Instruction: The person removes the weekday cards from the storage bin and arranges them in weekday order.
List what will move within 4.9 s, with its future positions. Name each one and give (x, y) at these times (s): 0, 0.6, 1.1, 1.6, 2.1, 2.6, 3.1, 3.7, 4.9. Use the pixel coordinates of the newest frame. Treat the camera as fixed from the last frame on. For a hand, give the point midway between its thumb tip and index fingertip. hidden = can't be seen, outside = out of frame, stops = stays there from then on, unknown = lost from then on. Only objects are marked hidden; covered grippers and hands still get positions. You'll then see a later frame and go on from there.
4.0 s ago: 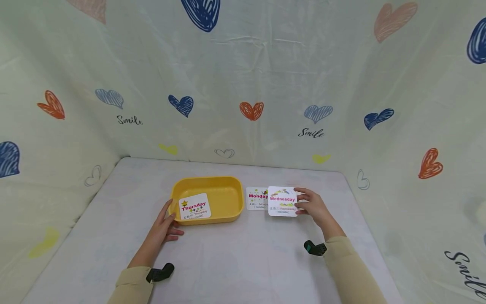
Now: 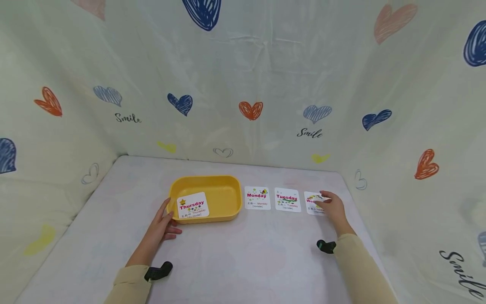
right hand: (318, 198) (286, 190) (258, 192) (232, 192) (215, 194) (203, 197) (201, 201) stops

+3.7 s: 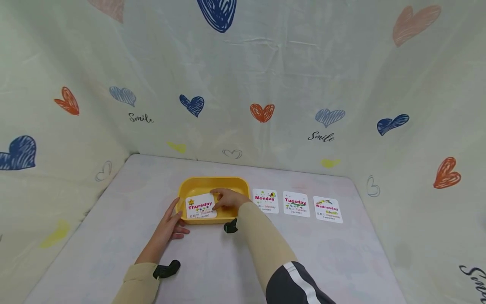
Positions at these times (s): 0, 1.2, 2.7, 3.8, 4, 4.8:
white Thursday card: (200, 207) (202, 207) (218, 196) (259, 213) (264, 218) (267, 230)
right hand: (207, 202) (210, 203) (226, 185) (267, 203) (273, 208) (276, 220)

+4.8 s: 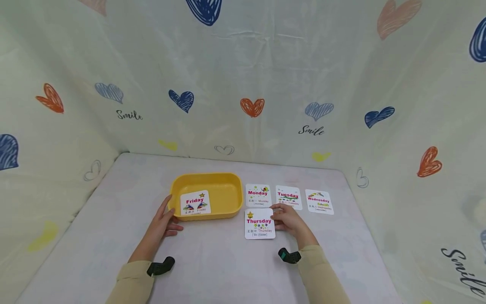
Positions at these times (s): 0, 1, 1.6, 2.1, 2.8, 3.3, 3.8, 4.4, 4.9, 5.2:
right hand: (268, 214) (267, 216) (267, 217) (267, 217) (243, 198) (217, 200) (203, 200) (195, 201) stops

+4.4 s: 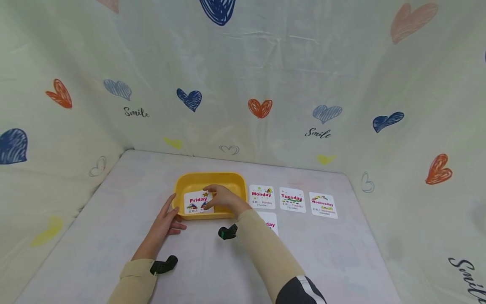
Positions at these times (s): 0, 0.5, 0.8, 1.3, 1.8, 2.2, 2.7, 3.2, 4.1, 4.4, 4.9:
white Friday card: (198, 203) (199, 203) (198, 202) (199, 203) (199, 201) (199, 201) (204, 199) (215, 197) (230, 192) (237, 190) (257, 198)
right hand: (199, 200) (200, 201) (201, 202) (202, 201) (203, 195) (203, 195) (209, 193) (219, 189) (236, 184) (243, 181) (263, 189)

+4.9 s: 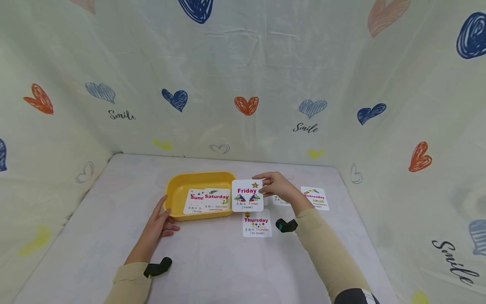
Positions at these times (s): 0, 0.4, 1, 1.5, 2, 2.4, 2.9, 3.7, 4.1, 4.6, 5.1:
white Friday card: (248, 195) (262, 207) (277, 217) (286, 222) stops
right hand: (254, 186) (268, 197) (284, 209) (294, 214) (296, 216) (295, 216) (294, 217) (292, 219) (280, 210) (250, 205) (227, 202)

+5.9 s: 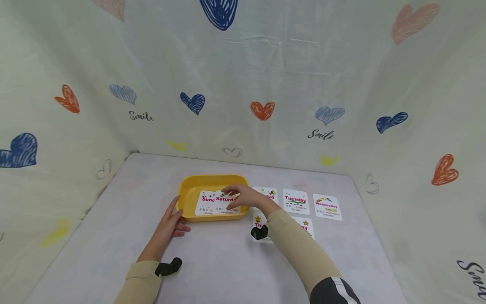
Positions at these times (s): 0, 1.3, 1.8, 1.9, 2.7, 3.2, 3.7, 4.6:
white Saturday card: (226, 203) (226, 204) (224, 205) (223, 205) (215, 205) (214, 203) (214, 202) (229, 192)
right hand: (221, 201) (215, 203) (215, 202) (215, 202) (216, 203) (216, 202) (217, 206) (235, 193)

